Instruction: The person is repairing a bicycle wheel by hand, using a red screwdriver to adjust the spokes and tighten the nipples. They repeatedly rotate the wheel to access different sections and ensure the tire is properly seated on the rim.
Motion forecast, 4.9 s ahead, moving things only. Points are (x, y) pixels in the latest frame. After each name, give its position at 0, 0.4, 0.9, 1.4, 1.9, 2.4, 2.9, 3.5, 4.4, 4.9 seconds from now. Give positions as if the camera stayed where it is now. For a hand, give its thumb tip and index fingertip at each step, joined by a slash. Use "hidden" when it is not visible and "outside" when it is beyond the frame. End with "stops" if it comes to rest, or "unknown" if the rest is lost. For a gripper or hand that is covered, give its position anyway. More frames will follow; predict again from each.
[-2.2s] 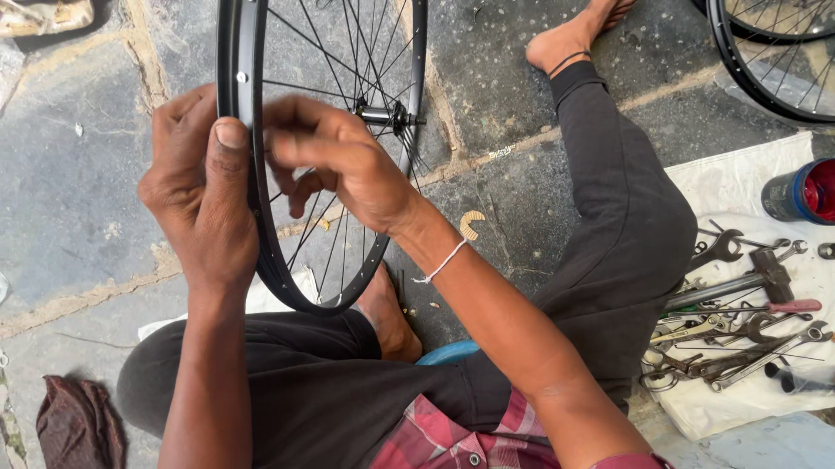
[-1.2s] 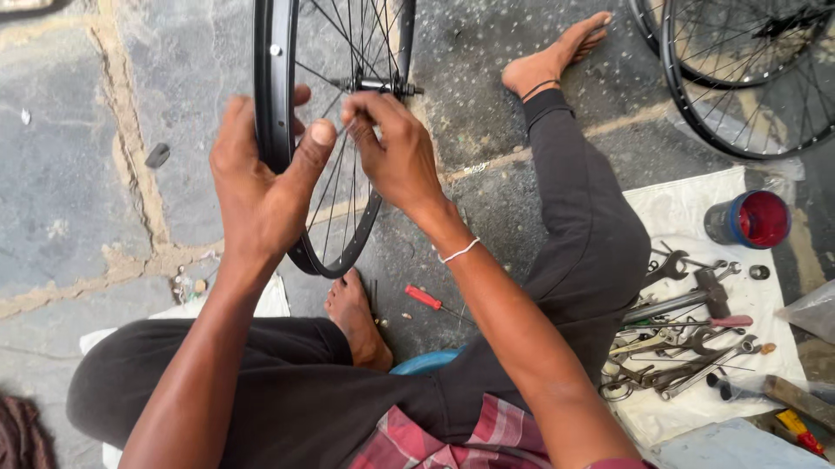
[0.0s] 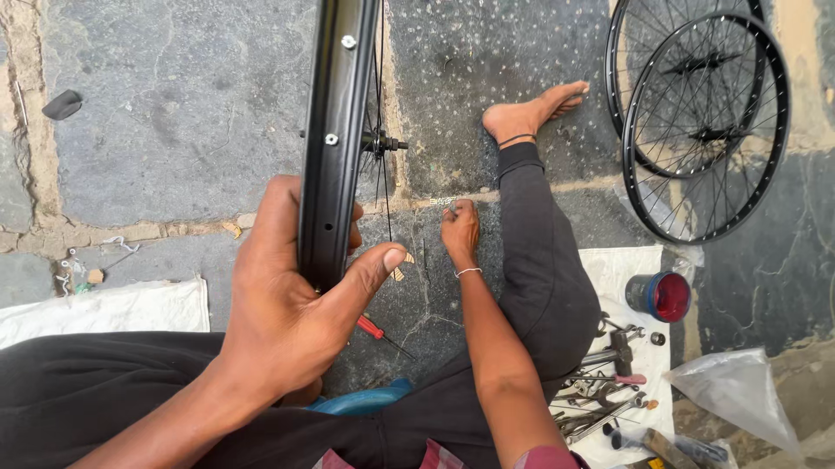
black spoked bicycle wheel: (350, 141) (360, 143) (359, 137) (329, 159) (301, 206) (304, 203) (375, 186) (364, 189) stops
left hand: (397, 253)/(348, 220) (403, 272)/(357, 237) (405, 267)/(363, 226) (400, 279)/(357, 247) (384, 274)/(369, 227) (279, 238)/(315, 239) (225, 255)/(224, 181) (224, 254)/(223, 180) (238, 240)/(237, 161) (241, 239)/(246, 170)
right hand: (447, 209)/(457, 203) (444, 207)/(451, 203) (442, 211)/(447, 212) (456, 160)/(448, 157) (345, 277)/(298, 226) (422, 190)/(428, 165) (272, 267)/(235, 232) (264, 273)/(239, 223) (286, 212)/(269, 216) (293, 236)/(260, 210)

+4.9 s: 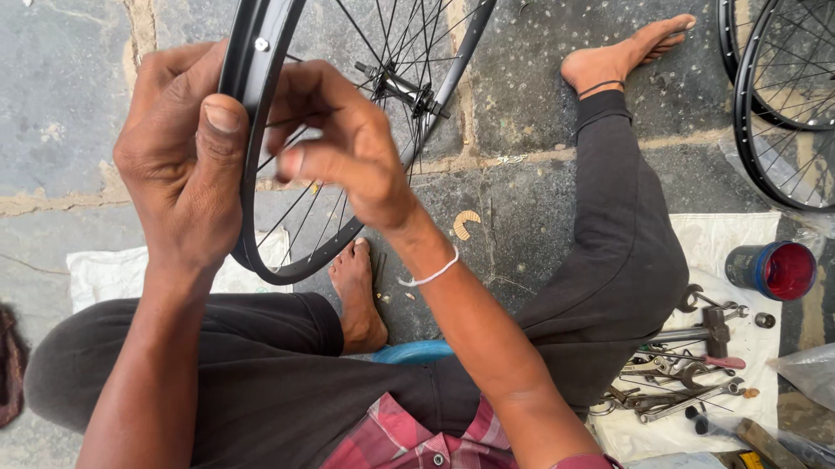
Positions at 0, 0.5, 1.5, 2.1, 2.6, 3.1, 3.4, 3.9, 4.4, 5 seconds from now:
black spoked bicycle wheel: (370, 85) (383, 99) (381, 67) (375, 82) (373, 62) (372, 21) (346, 49) (285, 109) (263, 113) (345, 108)
left hand: (234, 114)/(248, 58) (254, 122)/(257, 68) (426, 205)/(363, 94) (407, 194)/(380, 108) (400, 157)/(346, 124) (403, 166)/(369, 126) (404, 177)/(372, 131) (396, 182)/(355, 155) (389, 177)/(348, 146) (278, 135)/(283, 68)
right hand: (301, 133)/(275, 113) (291, 114)/(265, 123) (399, 109)/(414, 120) (421, 158)/(409, 130) (501, 170)/(512, 163) (495, 157)/(509, 148) (496, 101)/(493, 98) (335, 158)/(297, 76) (321, 153)/(275, 54) (345, 131)/(311, 138)

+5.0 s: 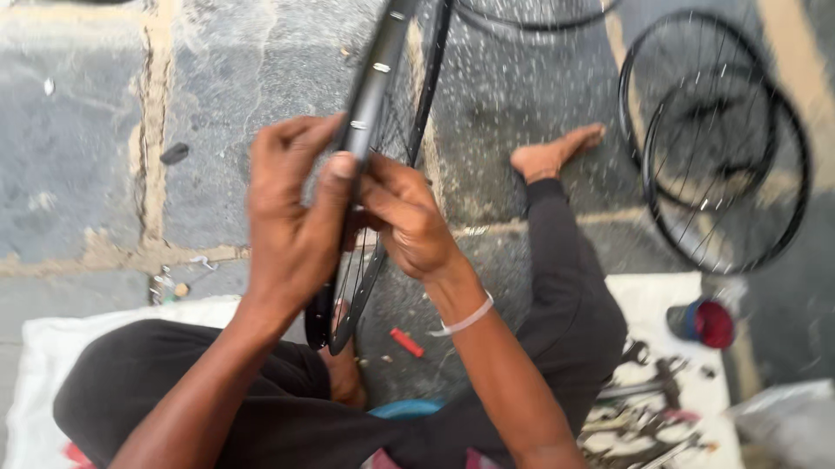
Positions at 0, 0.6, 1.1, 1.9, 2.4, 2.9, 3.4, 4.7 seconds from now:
black spoked bicycle wheel: (378, 154) (413, 166) (420, 166) (410, 169) (391, 127) (388, 127) (378, 114) (375, 123)
left hand: (345, 162)/(345, 123) (339, 164)/(333, 127) (345, 163)/(341, 130) (343, 144)/(344, 121) (387, 163)/(362, 131) (411, 190)/(372, 159) (406, 203)/(368, 170) (408, 219)/(378, 186)
right hand: (371, 172)/(341, 178) (358, 174)/(331, 187) (363, 167)/(335, 191) (372, 172)/(357, 160) (374, 181)/(372, 149) (459, 227)/(469, 217) (461, 224)/(470, 221) (458, 230)/(464, 229)

